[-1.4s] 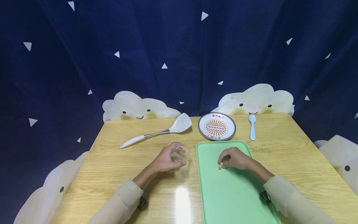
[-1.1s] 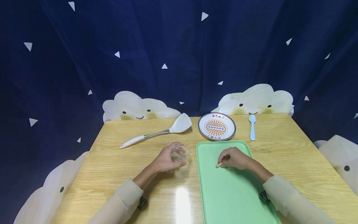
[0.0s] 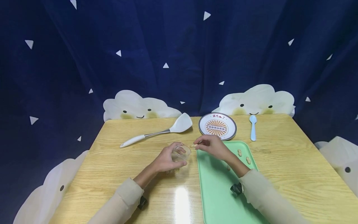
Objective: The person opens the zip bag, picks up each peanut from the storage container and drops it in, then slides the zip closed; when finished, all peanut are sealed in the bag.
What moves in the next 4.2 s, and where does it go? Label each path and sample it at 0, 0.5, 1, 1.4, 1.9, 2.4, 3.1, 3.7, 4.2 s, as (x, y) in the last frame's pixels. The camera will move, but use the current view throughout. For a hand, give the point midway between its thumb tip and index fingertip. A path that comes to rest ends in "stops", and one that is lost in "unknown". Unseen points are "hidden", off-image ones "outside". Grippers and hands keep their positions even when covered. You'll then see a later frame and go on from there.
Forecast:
peanut in shell: (194, 146) (185, 148) hidden hidden hidden hidden hidden hidden hidden
peanut in shell: (228, 167) (228, 167) (228, 167) (228, 167) (229, 167) (226, 166) (209, 151) (186, 149) hidden
right hand: (196, 146) (188, 149) (201, 147) (219, 155) (229, 163) (228, 166) (212, 152) (189, 149) (192, 149)

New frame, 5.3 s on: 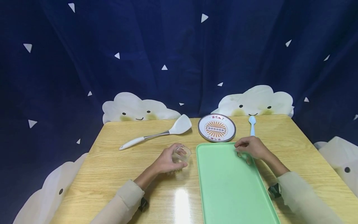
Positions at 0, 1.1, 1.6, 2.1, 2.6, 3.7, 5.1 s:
peanut in shell: (239, 154) (237, 154) (218, 149) (195, 150) hidden hidden hidden
right hand: (237, 147) (239, 152) (222, 150) (199, 150) (187, 152) (237, 151) (246, 162)

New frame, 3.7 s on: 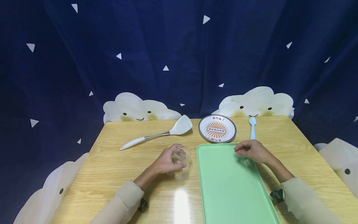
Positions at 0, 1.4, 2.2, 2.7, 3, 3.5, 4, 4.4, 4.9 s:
peanut in shell: (248, 162) (249, 164) (226, 152) (195, 150) (185, 152) hidden hidden hidden hidden
right hand: (238, 152) (247, 163) (226, 150) (199, 149) (189, 151) (190, 151) (190, 157) (191, 160) (195, 157)

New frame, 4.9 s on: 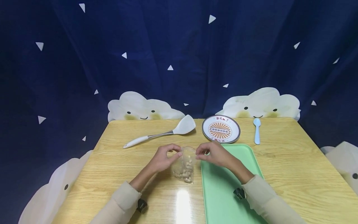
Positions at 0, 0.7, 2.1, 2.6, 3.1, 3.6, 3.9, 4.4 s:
right hand: (198, 157) (200, 153) (198, 150) (196, 150) (192, 153) stops

